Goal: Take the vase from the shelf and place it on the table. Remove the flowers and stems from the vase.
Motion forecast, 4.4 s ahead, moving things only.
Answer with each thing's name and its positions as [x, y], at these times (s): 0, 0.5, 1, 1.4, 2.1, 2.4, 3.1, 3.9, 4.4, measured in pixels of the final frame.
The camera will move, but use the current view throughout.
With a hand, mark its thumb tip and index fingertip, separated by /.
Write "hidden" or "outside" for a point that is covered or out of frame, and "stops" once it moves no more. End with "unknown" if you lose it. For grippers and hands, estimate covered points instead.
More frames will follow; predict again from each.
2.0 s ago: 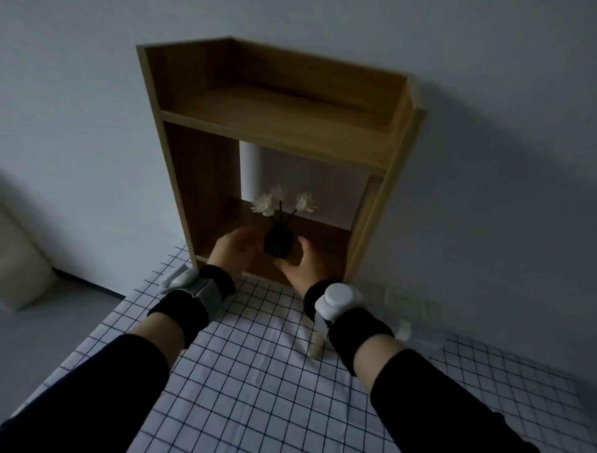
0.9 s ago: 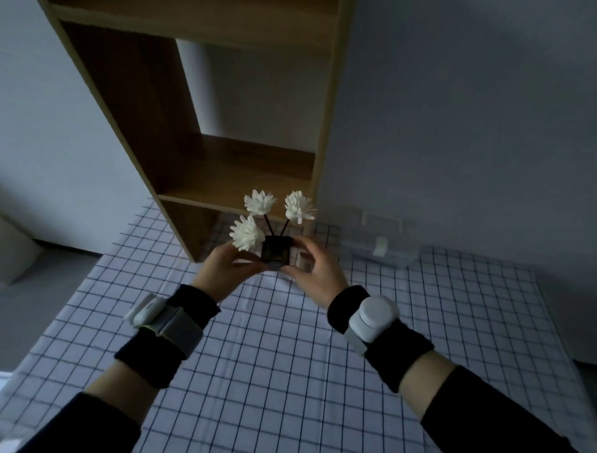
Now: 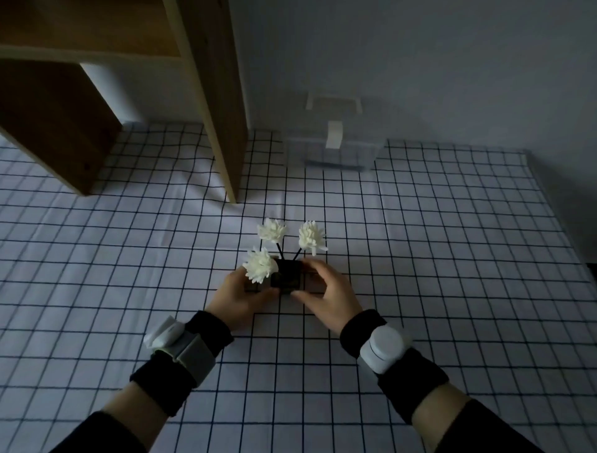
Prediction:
small black square vase: [287, 276] [289, 299] [289, 305] [288, 313] [287, 311] [286, 314] [288, 316] [282, 411] [282, 411]
white flower head: [312, 236] [319, 245] [320, 249] [310, 255] [364, 219] [356, 280] [368, 293] [304, 307] [269, 291]
white flower head: [271, 231] [280, 235] [282, 236] [280, 245] [335, 197] [344, 267] [344, 289] stops
white flower head: [260, 265] [268, 259] [270, 258] [271, 264] [338, 214] [339, 273] [317, 298] stops
thin black stem: [298, 254] [302, 284] [303, 292] [294, 310] [320, 316] [349, 363] [353, 375] outside outside
thin black stem: [280, 250] [287, 272] [288, 278] [284, 294] [312, 308] [344, 348] [338, 376] stops
thin black stem: hidden [281, 295] [281, 305] [274, 328] [307, 358] [348, 385] [345, 424] stops
left hand: [274, 290]/[271, 263] [279, 303]/[278, 274] [280, 304]/[280, 272] [281, 305]/[280, 273] [281, 304]/[279, 271] [281, 304]/[279, 271] [281, 303]/[280, 271] [304, 293]/[305, 289] [273, 289]/[271, 278]
right hand: [293, 291]/[297, 260] [294, 307]/[299, 277] [292, 304]/[301, 271] [278, 286]/[282, 277] [316, 248]/[310, 251] [338, 306]/[338, 300] [345, 315]/[351, 308] [302, 339]/[306, 334] [318, 326]/[322, 328]

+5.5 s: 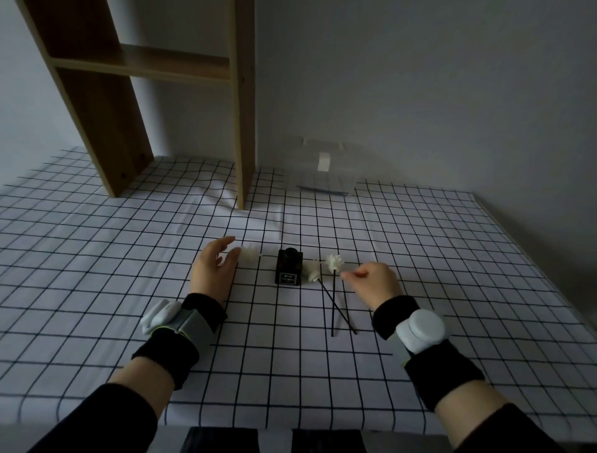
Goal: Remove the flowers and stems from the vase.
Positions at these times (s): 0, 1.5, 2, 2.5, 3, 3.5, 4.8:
white flower head: [335, 263] [306, 248] [244, 225] [214, 255] hidden hidden hidden
white flower head: [312, 272] [312, 272] [312, 272] [312, 272] [312, 272] [312, 272] [303, 258]
thin black stem: [333, 304] [320, 301] [364, 294] [373, 291] [373, 285] [372, 277] [372, 277]
thin black stem: [338, 307] [338, 307] [338, 307] [338, 307] [338, 307] [325, 290] [323, 288]
left hand: [236, 248]/[236, 238] [310, 255]/[310, 247] [249, 229]/[248, 224] [222, 252]/[214, 252] [244, 269]/[238, 265] [244, 272]/[241, 268] [307, 263]/[308, 251]
right hand: [342, 273]/[355, 289] [303, 275]/[309, 282] [352, 264]/[355, 271] [362, 271]/[367, 271] [331, 275]/[336, 279] [320, 291]/[323, 290] [317, 289]/[319, 287]

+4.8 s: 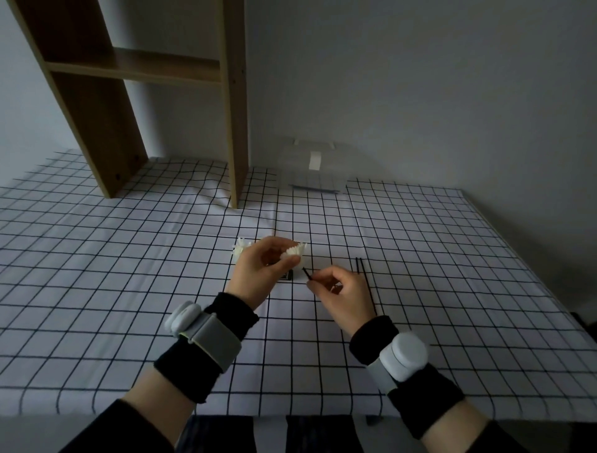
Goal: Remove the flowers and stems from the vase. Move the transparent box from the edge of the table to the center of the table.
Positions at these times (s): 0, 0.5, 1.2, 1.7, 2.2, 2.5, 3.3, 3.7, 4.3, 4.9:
white flower head: [294, 252] [233, 253] [238, 281] [234, 280] stops
thin black stem: [311, 279] [345, 285] [349, 292] stops
transparent lidded plastic box: [314, 167] [314, 167] [314, 167] [314, 167] [314, 167] [314, 167] [320, 174] [319, 191] stops
left hand: [297, 257]/[297, 245] [236, 255]/[232, 247] [244, 288]/[244, 279] [237, 271]/[234, 262] [243, 192]/[249, 189] [274, 164]/[271, 157] [292, 162]/[279, 161] [290, 182]/[279, 181] [321, 208]/[330, 177] [318, 197]/[319, 187]
right hand: [307, 282]/[309, 280] [340, 279]/[342, 273] [347, 276]/[348, 271] [348, 269]/[351, 262] [339, 216]/[343, 213] [343, 180]/[351, 178] [351, 171]/[356, 180] [354, 190]/[367, 200] [356, 185]/[354, 200] [351, 184]/[355, 207]

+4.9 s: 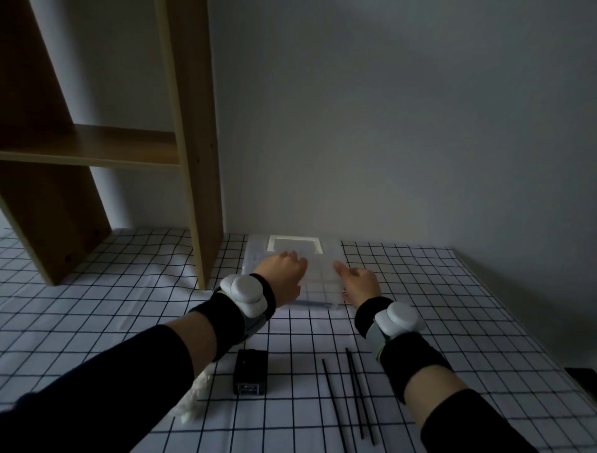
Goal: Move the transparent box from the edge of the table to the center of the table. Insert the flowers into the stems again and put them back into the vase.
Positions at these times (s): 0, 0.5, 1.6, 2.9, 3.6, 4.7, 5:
thin black stem: hidden hidden hidden hidden [297, 294] [285, 290] [256, 396]
thin black stem: hidden hidden hidden hidden [287, 286] [275, 297] [236, 451]
thin black stem: hidden hidden hidden hidden [286, 286] [272, 295] [233, 443]
left hand: [296, 280]/[296, 266] [306, 263]/[305, 241] [258, 232]/[252, 228] [245, 227]/[252, 236] [244, 228]/[253, 238] [231, 248]/[232, 240] [182, 324]/[191, 311]
right hand: [333, 262]/[339, 287] [354, 255]/[337, 273] [342, 268]/[338, 284] [288, 264]/[301, 272] [291, 272]/[305, 281] [295, 302]/[295, 298] [270, 405]/[269, 396]

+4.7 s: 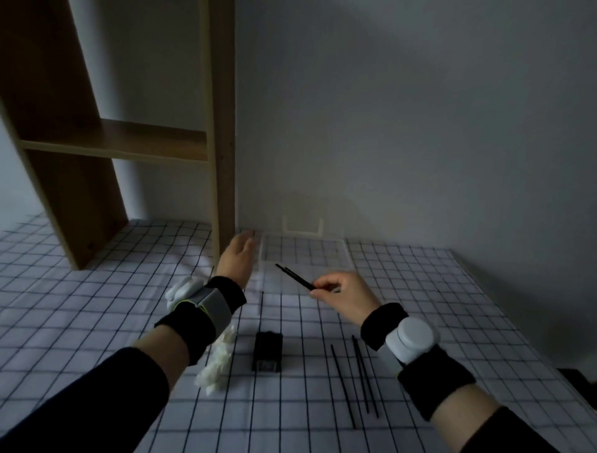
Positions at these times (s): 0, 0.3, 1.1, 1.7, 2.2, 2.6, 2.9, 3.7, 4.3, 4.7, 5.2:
white flower head: [210, 377] [210, 377] [212, 367] [229, 368] [229, 372] [231, 375] [236, 374] [311, 270] [287, 278] [281, 290] [290, 300]
thin black stem: [300, 279] [274, 376] [274, 421] [270, 400] [269, 401] [272, 401] [275, 404] [295, 332] [274, 316] [274, 322] [278, 326]
thin black stem: [302, 280] [273, 410] outside stops
thin black stem: [298, 278] [270, 395] outside stops
left hand: [250, 239]/[249, 232] [208, 306]/[216, 295] [205, 378]/[199, 377] [220, 380]/[213, 381] [219, 379]/[214, 381] [225, 382]/[218, 383] [229, 387]/[228, 381] [184, 363]/[197, 354] [185, 364]/[197, 356] [186, 363]/[199, 355] [204, 372]/[208, 360]
right hand: [310, 290]/[309, 287] [287, 379]/[285, 373] [280, 423]/[278, 414] [283, 401]/[277, 391] [282, 400]/[277, 394] [284, 400]/[279, 394] [283, 400]/[278, 394] [297, 320]/[298, 321] [268, 316]/[273, 320] [275, 333]/[273, 327] [275, 419]/[277, 414]

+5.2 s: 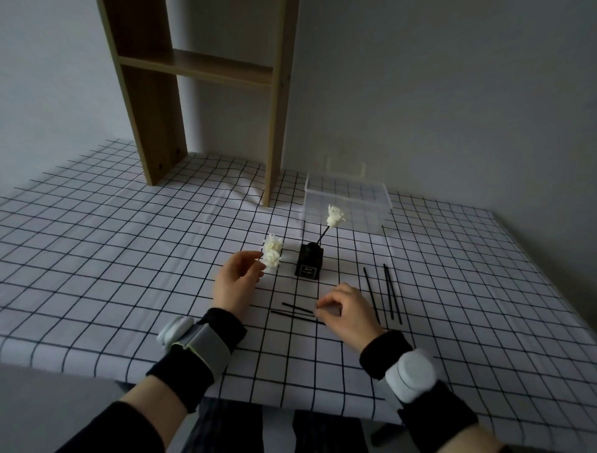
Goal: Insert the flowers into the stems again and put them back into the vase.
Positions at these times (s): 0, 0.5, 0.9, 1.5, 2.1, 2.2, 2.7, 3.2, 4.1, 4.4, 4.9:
white flower head: [270, 260] [274, 259] [274, 260] [282, 270] [283, 272] [284, 272] [288, 273] [290, 272] [324, 178] [309, 182] [304, 202]
thin black stem: [303, 309] [314, 304] [321, 292] [319, 288] [323, 289] [324, 290] [328, 293] [327, 296] [310, 215] [302, 216] [302, 226]
left hand: [259, 264]/[262, 256] [285, 268]/[269, 252] [275, 264]/[271, 261] [274, 271]/[278, 272] [276, 274]/[279, 274] [277, 275]/[280, 273] [280, 274]/[282, 269] [281, 273]/[285, 265] [251, 253]/[259, 244] stops
right hand: [313, 309]/[315, 307] [317, 303]/[320, 305] [324, 294]/[325, 296] [321, 291]/[319, 288] [321, 292]/[319, 290] [322, 292]/[320, 290] [322, 294]/[322, 291] [318, 296]/[320, 291] [313, 212]/[316, 214] [308, 221]/[308, 223] [312, 244]/[314, 241]

